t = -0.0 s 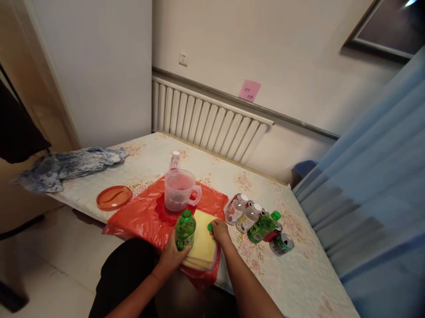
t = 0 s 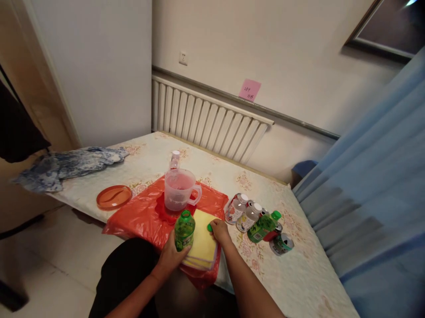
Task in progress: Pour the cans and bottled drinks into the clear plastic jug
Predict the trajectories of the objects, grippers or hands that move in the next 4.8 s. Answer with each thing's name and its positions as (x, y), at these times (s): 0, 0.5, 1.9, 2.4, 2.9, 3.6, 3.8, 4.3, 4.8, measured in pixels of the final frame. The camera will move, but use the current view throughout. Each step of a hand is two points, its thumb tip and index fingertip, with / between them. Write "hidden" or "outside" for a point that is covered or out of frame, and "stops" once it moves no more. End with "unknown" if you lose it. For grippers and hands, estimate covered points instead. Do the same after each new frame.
green plastic tea bottle: (185, 231) (178, 235) (190, 244) (204, 247) (210, 244) (212, 242) stops
clear plastic jug: (179, 191) (179, 191) (242, 233) (261, 255) (266, 251) (267, 247) (268, 246) (268, 245) (269, 243)
left hand: (187, 244)/(181, 229) (181, 249)/(174, 233) (188, 263)/(186, 241) (201, 264)/(199, 241) (204, 262)/(202, 239) (204, 258)/(203, 236) stops
right hand: (211, 222)/(210, 227) (205, 194)/(202, 194) (269, 214)/(278, 230) (286, 235)/(294, 248) (283, 231)/(300, 244) (277, 225)/(294, 237) (276, 223)/(294, 234) (274, 221)/(293, 231) (273, 220)/(293, 230)

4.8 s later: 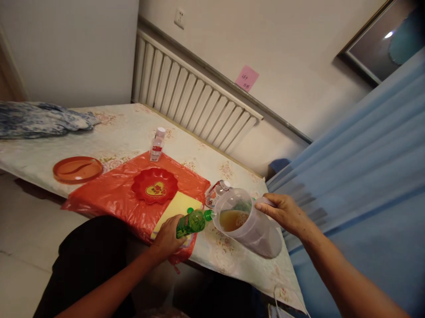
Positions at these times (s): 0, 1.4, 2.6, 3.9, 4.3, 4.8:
right hand: (254, 204)/(269, 213) (252, 203)/(266, 213) (251, 203)/(264, 212) (250, 203)/(264, 212) (249, 203)/(262, 211) (248, 202)/(260, 210)

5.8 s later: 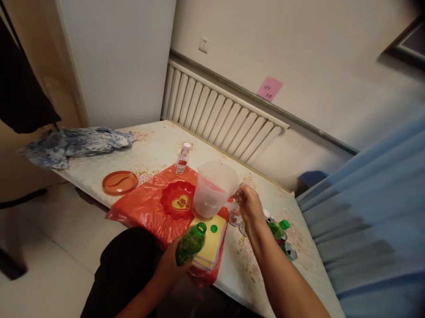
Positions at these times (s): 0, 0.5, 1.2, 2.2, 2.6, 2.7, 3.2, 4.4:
green plastic tea bottle: (191, 244) (188, 244) (194, 242) (215, 253) (217, 256) stops
green bottle cap: (214, 229) (215, 228) (216, 228) (245, 244) (247, 247) (248, 248) (250, 251) (247, 248)
clear plastic jug: (213, 190) (189, 187) stops
left hand: (189, 258)/(186, 237) (188, 256)/(185, 235) (194, 260)/(190, 237) (215, 272)/(214, 251) stops
right hand: (240, 184)/(241, 195) (210, 186)/(206, 193) (215, 231)/(213, 226) (241, 248)/(243, 242) (241, 250)/(241, 241) (240, 250)/(240, 240) (241, 256)/(242, 239) (239, 253)/(239, 240)

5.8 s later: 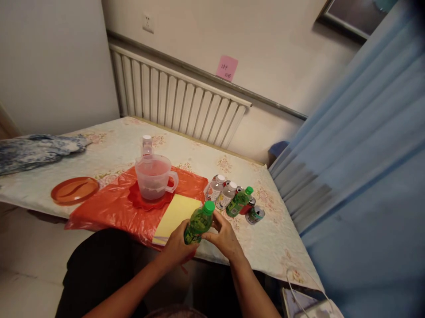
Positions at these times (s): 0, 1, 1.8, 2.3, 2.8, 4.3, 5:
green plastic tea bottle: (199, 224) (245, 225) (253, 212) stops
green bottle cap: (209, 207) (264, 210) (267, 199) stops
left hand: (196, 241)/(196, 223) (208, 225)/(208, 215) (190, 217)/(190, 209) stops
right hand: (200, 235)/(205, 207) (244, 229)/(249, 214) (253, 213)/(257, 205) (251, 214)/(259, 206) (248, 223)/(254, 219) stops

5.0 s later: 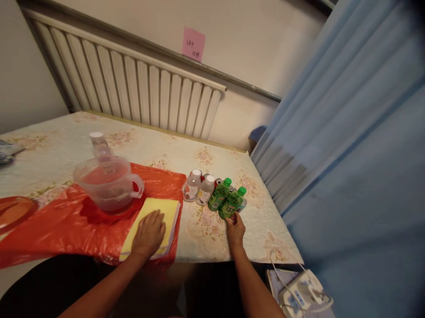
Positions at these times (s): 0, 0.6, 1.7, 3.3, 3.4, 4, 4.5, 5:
clear bottle with red and white label: (102, 153) (102, 153) (98, 160) (149, 218) (145, 219) (139, 218) (134, 218) (138, 221)
white bottle cap: (96, 136) (96, 136) (103, 143) (136, 194) (130, 193) hidden hidden hidden
left hand: (163, 223)/(164, 215) (159, 227)/(162, 218) (168, 229)/(169, 225) (129, 239)/(132, 212) (125, 239)/(129, 212) (115, 240)/(121, 215) (111, 242)/(120, 212) (111, 246)/(124, 214)
right hand: (228, 217)/(233, 211) (206, 219)/(207, 216) (99, 147)/(97, 141) (115, 203)/(122, 198) (110, 200)/(120, 199) (146, 190)/(149, 191) (150, 212)/(152, 217) unknown

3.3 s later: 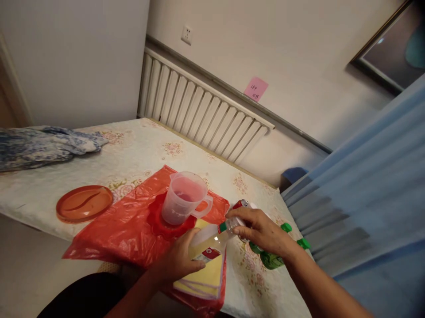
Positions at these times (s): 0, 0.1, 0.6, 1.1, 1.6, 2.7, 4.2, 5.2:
clear plastic jug: (183, 199) (183, 199) (183, 199) (183, 199) hidden (253, 194) (276, 254) (278, 255)
clear bottle with red and white label: (211, 241) (208, 241) (203, 239) (200, 238) (204, 243) (208, 244) (213, 241) (214, 243)
left hand: (200, 262)/(200, 230) (198, 262)/(197, 229) (189, 260)/(191, 230) (187, 261)/(192, 227) (188, 266)/(195, 230) (193, 268)/(202, 235) (202, 261)/(209, 232) (202, 261)/(210, 234)
right hand: (231, 229)/(225, 222) (229, 224)/(225, 222) (229, 214)/(224, 214) (209, 234)/(211, 240) unknown

